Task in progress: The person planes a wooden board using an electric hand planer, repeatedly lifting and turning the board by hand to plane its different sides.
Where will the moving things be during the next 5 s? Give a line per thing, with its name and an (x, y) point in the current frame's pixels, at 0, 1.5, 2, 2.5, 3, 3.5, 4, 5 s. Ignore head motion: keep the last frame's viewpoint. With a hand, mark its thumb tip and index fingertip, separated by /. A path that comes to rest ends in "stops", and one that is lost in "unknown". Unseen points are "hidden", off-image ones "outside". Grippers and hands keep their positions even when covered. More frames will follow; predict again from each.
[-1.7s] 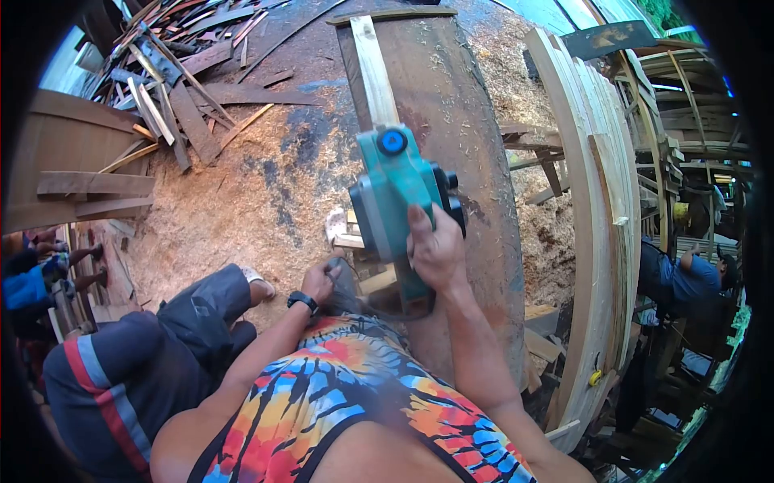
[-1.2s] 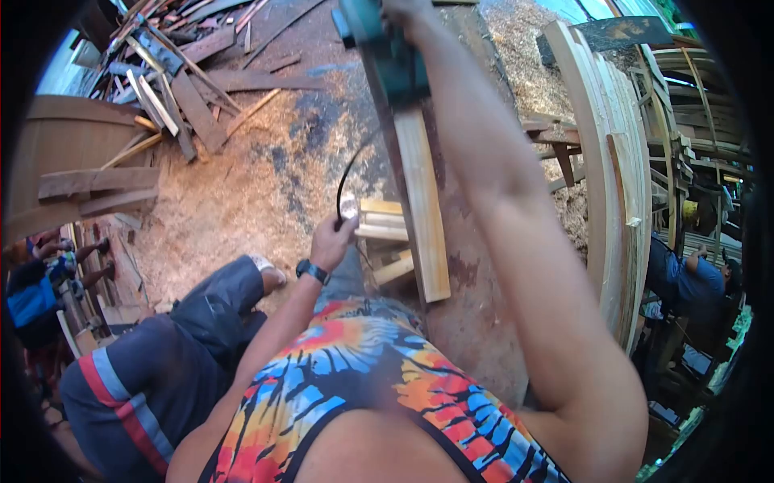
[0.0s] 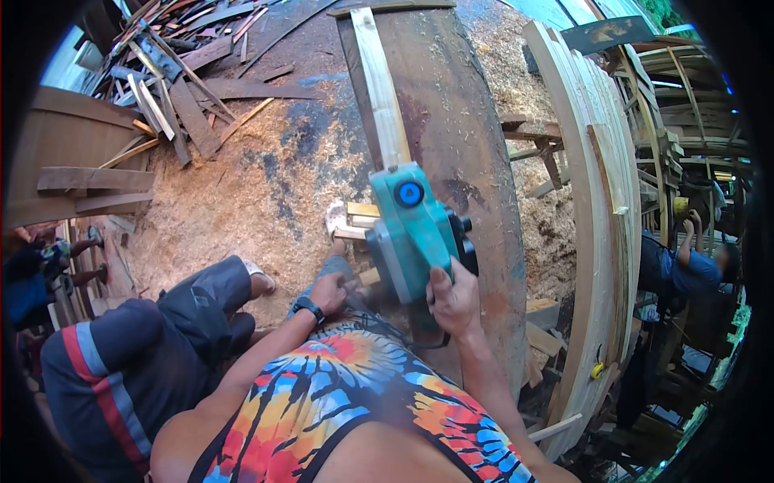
teal electric hand planer: (418, 245) (477, 325) (490, 353) (491, 362) (491, 360) stops
long pale wooden board: (388, 121) (388, 121) (390, 185) (432, 120) (450, 99) (455, 95) (451, 97) (415, 94)
left hand: (353, 282)/(345, 286) (405, 249)/(379, 233) (423, 275)/(404, 255) (487, 299)/(425, 185) (511, 256)/(456, 190) (525, 262)/(466, 188) (517, 261)/(458, 188) (466, 265)/(419, 199)
right hand: (434, 267)/(432, 277) (503, 338)/(491, 329) (518, 360)/(502, 352) (517, 365)/(499, 358) stops

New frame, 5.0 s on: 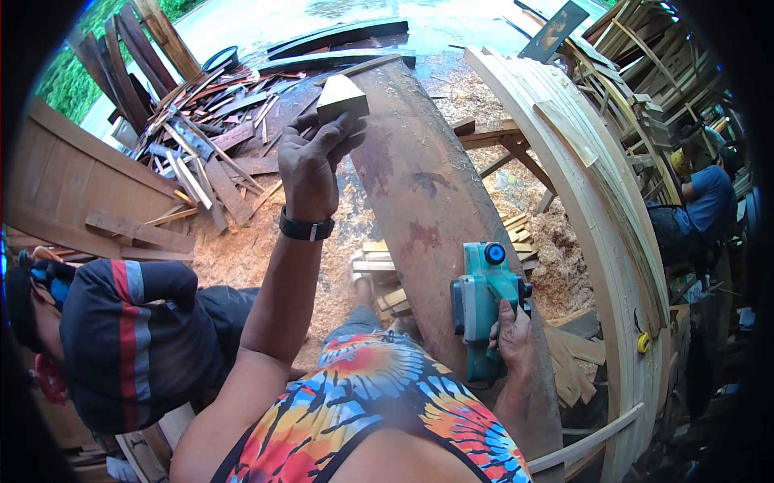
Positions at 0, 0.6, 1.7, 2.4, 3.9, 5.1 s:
teal electric hand planer: (489, 304) (488, 304) hidden (479, 304) (384, 215) (333, 83)
long pale wooden board: (341, 95) (347, 94) (365, 88) (376, 183) (364, 150) (364, 150)
left hand: (339, 120)/(323, 111) (341, 118)/(323, 110) (367, 103)/(346, 98) (397, 267)/(379, 231) (409, 348)/(423, 348) (350, 238)/(355, 232)

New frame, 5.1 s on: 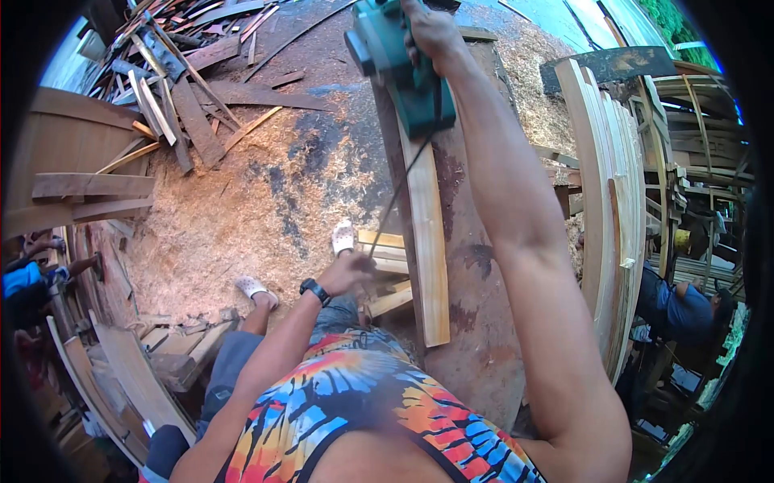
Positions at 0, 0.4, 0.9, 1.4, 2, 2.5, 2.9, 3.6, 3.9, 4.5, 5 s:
teal electric hand planer: (402, 58) (437, 236) (447, 365) (448, 340) (441, 244) (412, 100) (415, 69) (496, 400) (496, 408) stops
long pale wooden board: (423, 193) (423, 193) (423, 193) (423, 193) (423, 193) (423, 193) (423, 193) (424, 200) (425, 229) (508, 221) (513, 193)
left hand: (366, 276)/(371, 264) (342, 300)/(339, 301) (361, 347)/(363, 339) (361, 332)/(359, 329) (363, 285)/(367, 288) (342, 256)/(352, 267) (324, 259)/(335, 283) (452, 309)/(405, 272) (449, 333)/(424, 299) (540, 439)/(542, 388) (552, 438)/(539, 363)
right hand: outside/(403, 22) (456, 229)/(445, 248) (449, 410)/(448, 397) (452, 376)/(448, 363) (446, 237)/(443, 249) (400, 37)/(407, 79) (389, 43)/(406, 43) (513, 412)/(501, 400) (520, 412)/(508, 409) (522, 411)/(507, 405) (523, 413)/(507, 402)

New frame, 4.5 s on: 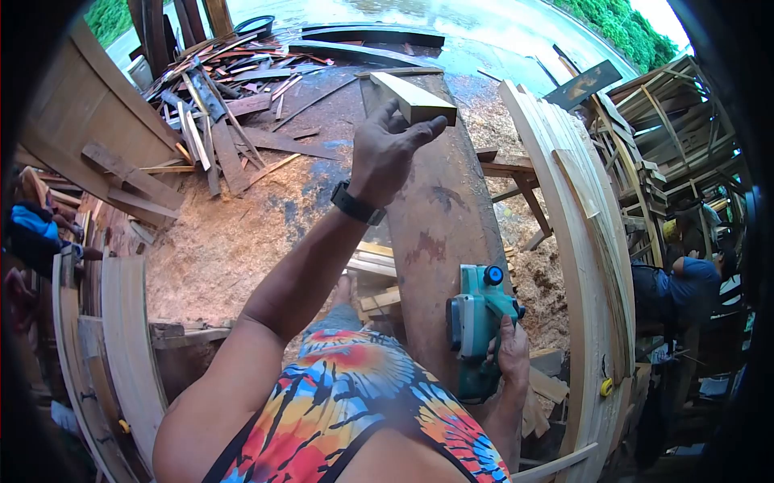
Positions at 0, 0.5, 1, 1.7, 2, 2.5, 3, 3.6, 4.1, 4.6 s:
teal electric hand planer: (483, 327) (482, 328) (481, 328) (485, 325) (485, 325) (483, 325) (474, 319) (421, 270) (411, 241) (398, 167)
long pale wooden board: (414, 98) (418, 93) (416, 92) (392, 92) (388, 92) (400, 141) (399, 188) stops
left hand: (439, 122)/(424, 102) (443, 113)/(422, 101) (442, 112)/(409, 98) (408, 109)/(399, 99) (404, 109)/(401, 99) (418, 206)/(406, 167) (411, 269)/(393, 230) (386, 328)/(394, 318) (384, 350)/(401, 344) (368, 324)/(385, 331)
right hand: (509, 314)/(495, 329) (510, 313)/(494, 324) (509, 314)/(494, 325) (508, 314)/(494, 324) (506, 315)/(495, 325) (506, 316)/(493, 324) (509, 321)/(487, 321) (434, 285)/(427, 297) (419, 258)/(418, 273) (402, 167)/(404, 188)

